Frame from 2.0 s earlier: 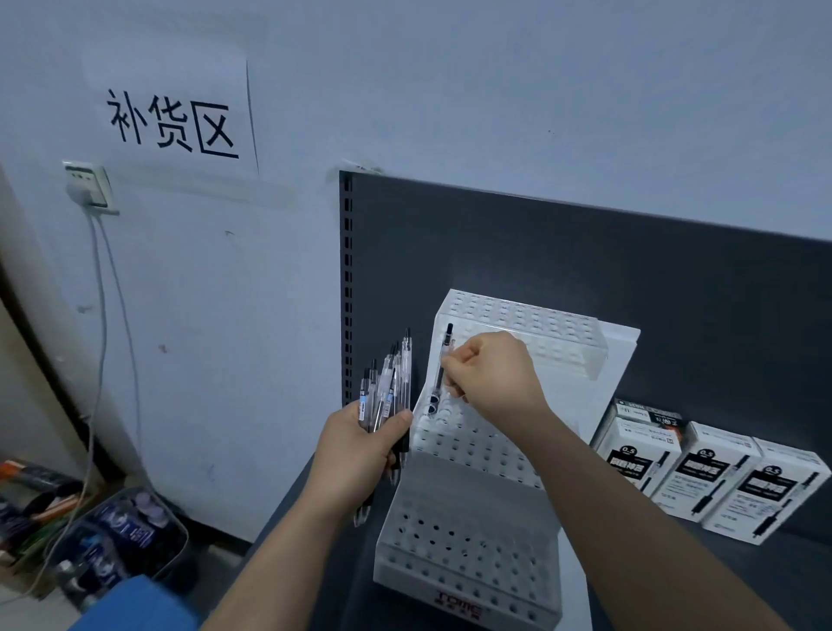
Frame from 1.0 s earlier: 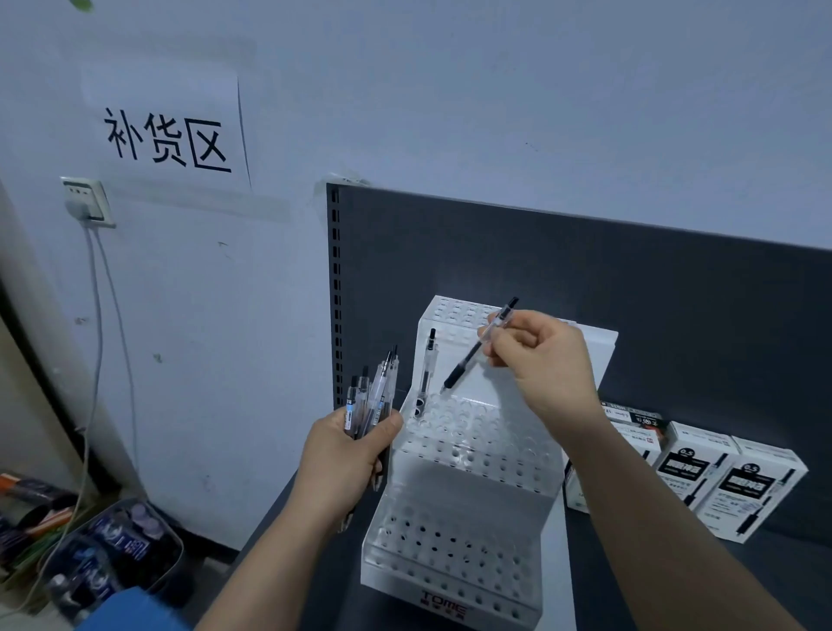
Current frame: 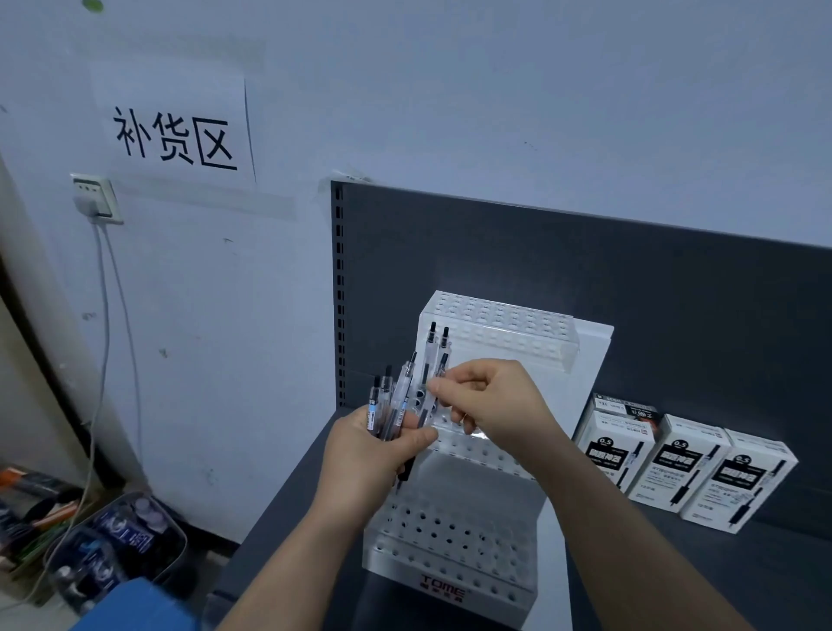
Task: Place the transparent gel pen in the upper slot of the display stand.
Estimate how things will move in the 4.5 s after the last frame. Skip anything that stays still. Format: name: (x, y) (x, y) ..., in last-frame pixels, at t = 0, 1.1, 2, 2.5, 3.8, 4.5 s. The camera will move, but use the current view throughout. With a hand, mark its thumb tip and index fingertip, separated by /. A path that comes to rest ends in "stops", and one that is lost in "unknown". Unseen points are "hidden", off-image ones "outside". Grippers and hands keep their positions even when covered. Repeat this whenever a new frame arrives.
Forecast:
transparent gel pen: (426, 410) (455, 371) stops
transparent gel pen: hidden (393, 408) (387, 404) (418, 407) (471, 375) (476, 372)
transparent gel pen: hidden hidden hidden hidden (419, 403) (493, 382)
transparent gel pen: hidden hidden hidden hidden (399, 394) (450, 406)
transparent gel pen: hidden hidden hidden hidden (386, 410) (430, 422)
bunch of transparent gel pens: (391, 415) (378, 404) (372, 401) (395, 405) (401, 407) (441, 413)
left hand: (436, 431)/(414, 429) (396, 391)/(399, 418) (393, 388)/(395, 415) (425, 401)/(422, 420) (416, 393)/(428, 410) (460, 418)/(458, 428)
right hand: (432, 380)/(437, 391) (465, 357)/(472, 381) (461, 332)/(463, 345) (440, 358)/(446, 363) (483, 359)/(483, 363) (497, 365)/(495, 382)

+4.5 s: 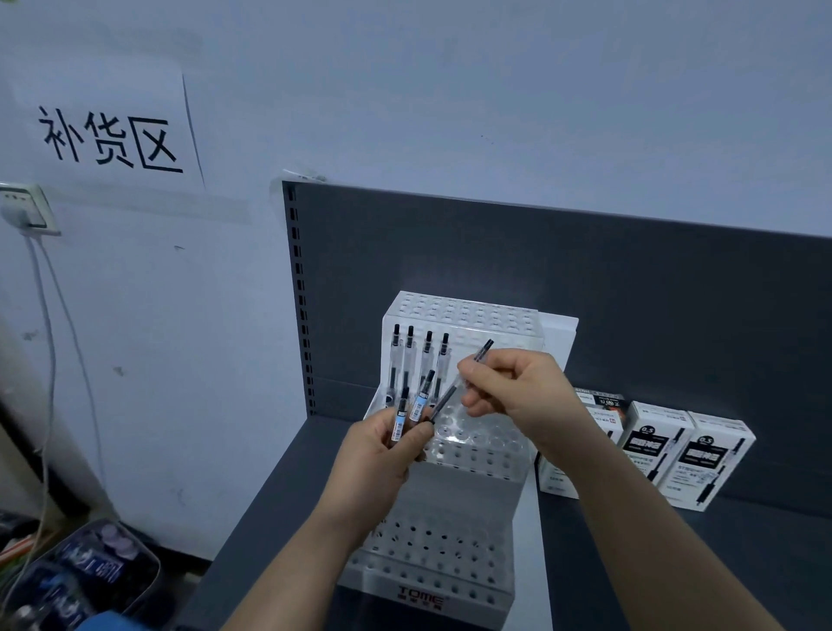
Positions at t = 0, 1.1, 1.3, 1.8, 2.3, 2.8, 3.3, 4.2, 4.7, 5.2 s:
transparent gel pen: (416, 411) (414, 398) (438, 399) (496, 356) (475, 377) (468, 380) stops
transparent gel pen: (397, 429) (385, 420) (403, 424) (374, 412) (395, 403) (437, 404) (507, 361) (482, 382) stops
left hand: (427, 423)/(426, 432) (409, 414)/(421, 416) (429, 419)/(438, 429) (393, 392)/(397, 427) (400, 397)/(420, 408) (438, 421)/(449, 425) (425, 415)/(422, 401) (450, 429)/(446, 422) (697, 541)/(672, 522) outside
right hand: (461, 366)/(461, 383) (460, 363)/(472, 390) (452, 369)/(452, 392) (513, 331)/(518, 337) (479, 351)/(487, 365) (460, 381)/(471, 404) (530, 340)/(527, 355) (523, 399)/(535, 419) (787, 587)/(788, 565) outside

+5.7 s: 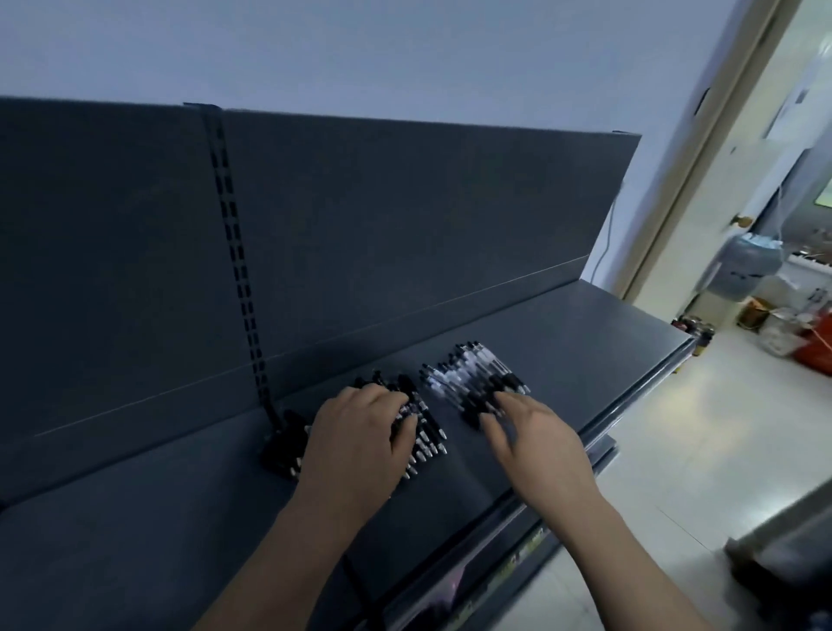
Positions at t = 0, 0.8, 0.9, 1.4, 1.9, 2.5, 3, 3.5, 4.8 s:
bunch of transparent gel pens: hidden hidden hidden (470, 378) (468, 365) (402, 366) (113, 508) outside hidden
bunch of transparent gel pens: hidden hidden hidden (506, 355) (521, 344) (441, 346) (192, 461) outside hidden
left hand: (410, 418)/(402, 409) (471, 365)/(455, 362) (472, 372)/(453, 375) (467, 375)/(467, 382) (468, 357)/(473, 371) (438, 366)/(423, 392) (175, 503)/(174, 518) outside unknown
right hand: (485, 413)/(496, 411) (484, 359)/(513, 360) (486, 360)/(517, 360) (497, 348)/(508, 359) (508, 339)/(526, 347) (428, 341)/(417, 355) (150, 440)/(140, 476) outside unknown

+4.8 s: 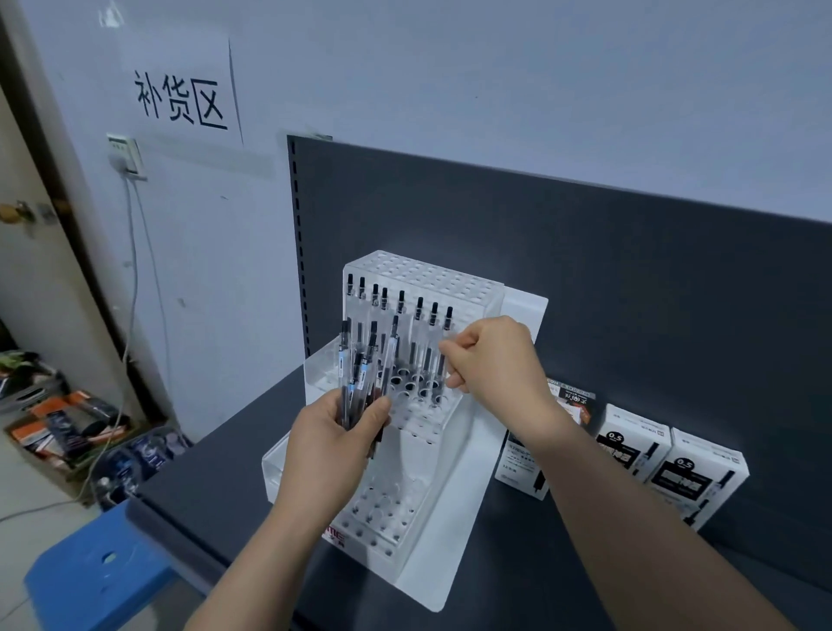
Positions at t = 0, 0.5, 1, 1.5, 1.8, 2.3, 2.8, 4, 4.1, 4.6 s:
bunch of transparent gel pens: (364, 388) (376, 383) (376, 385) (336, 365) (334, 366) (343, 383) (271, 360) (276, 348) (275, 347) (260, 339)
transparent gel pen: hidden (409, 365) (446, 382) (459, 354) stops
transparent gel pen: hidden hidden hidden hidden (363, 358) (387, 377) (367, 310) hidden hidden (318, 322)
transparent gel pen: hidden hidden hidden hidden hidden hidden hidden (290, 342) (300, 345) (347, 312)
left hand: (384, 395)/(380, 416) (398, 401)/(389, 406) (398, 399)/(399, 418) (359, 376)/(354, 382) (356, 383)/(350, 388) (371, 410)/(365, 414) (299, 355)/(295, 382) (284, 351)/(295, 373) (283, 353)/(294, 372) (269, 346)/(280, 359)
right hand: (452, 341)/(450, 361) (424, 346)/(431, 356) (466, 358)/(471, 356) (473, 340)/(471, 345) (469, 353)/(468, 378) (392, 360)/(400, 364) (381, 298)/(388, 296) (302, 329)/(308, 337) (317, 325)/(323, 331) (368, 294)/(362, 301)

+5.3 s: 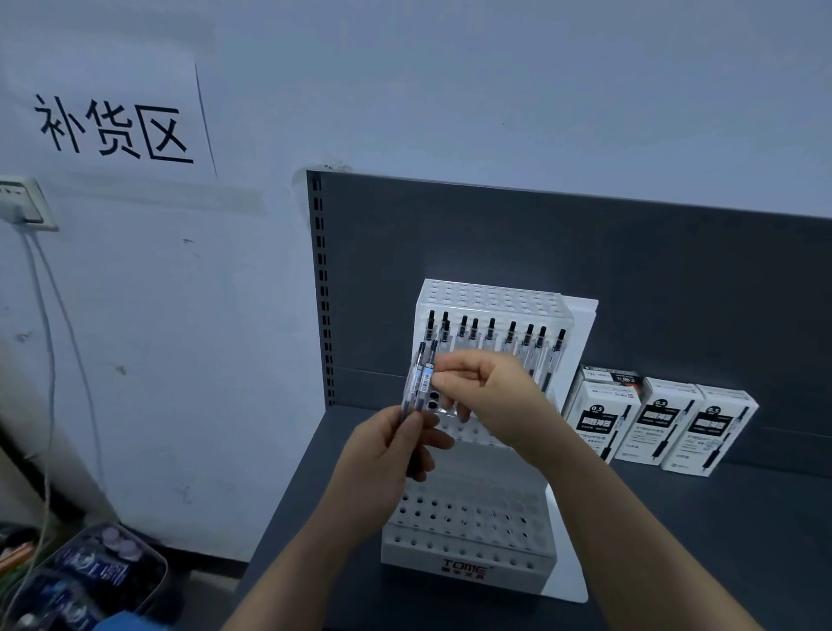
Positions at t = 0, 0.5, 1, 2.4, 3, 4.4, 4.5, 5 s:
bunch of transparent gel pens: (416, 394) (388, 392) (396, 391) hidden hidden hidden hidden hidden
transparent gel pen: (422, 390) (480, 345) (454, 371) stops
left hand: (414, 415)/(436, 425) (399, 408)/(418, 420) (390, 408)/(408, 424) (407, 411)/(404, 403) (463, 411)/(455, 403) outside outside outside
right hand: (435, 380)/(430, 372) (496, 331)/(501, 328) (463, 345)/(462, 360) (484, 351)/(480, 357) (532, 385)/(532, 385) outside outside outside

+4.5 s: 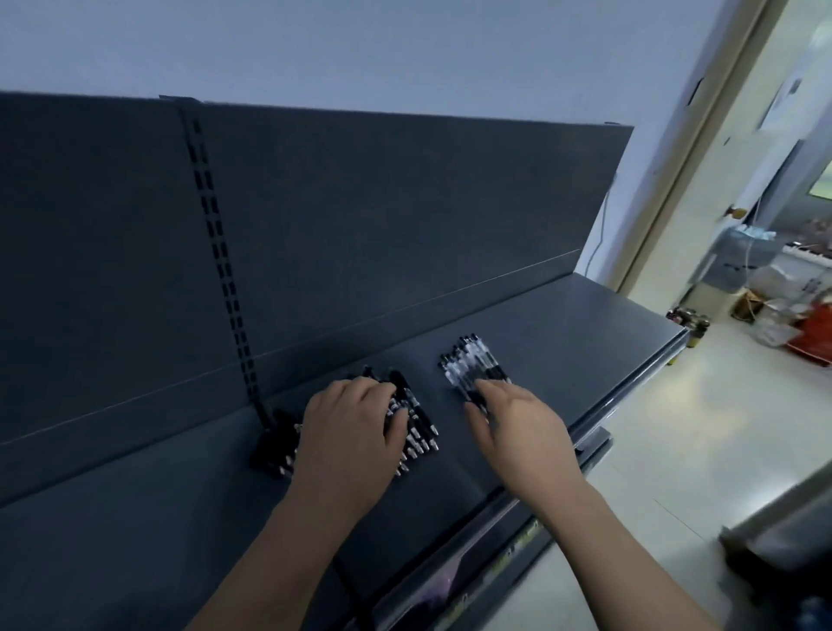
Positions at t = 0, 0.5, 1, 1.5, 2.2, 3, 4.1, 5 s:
bunch of transparent gel pens: hidden hidden (466, 376) (473, 372) (446, 339) (15, 568) hidden hidden
bunch of transparent gel pens: hidden hidden (496, 359) (504, 353) (490, 318) (131, 494) hidden hidden
left hand: (399, 410)/(386, 406) (455, 344)/(441, 330) (480, 365)/(456, 372) (474, 368)/(473, 380) (455, 339)/(456, 361) (114, 550)/(105, 567) unknown
right hand: (468, 404)/(477, 406) (489, 352)/(504, 362) (487, 351)/(503, 358) (495, 358)/(517, 351) (484, 323)/(504, 327) (85, 501)/(77, 541) unknown

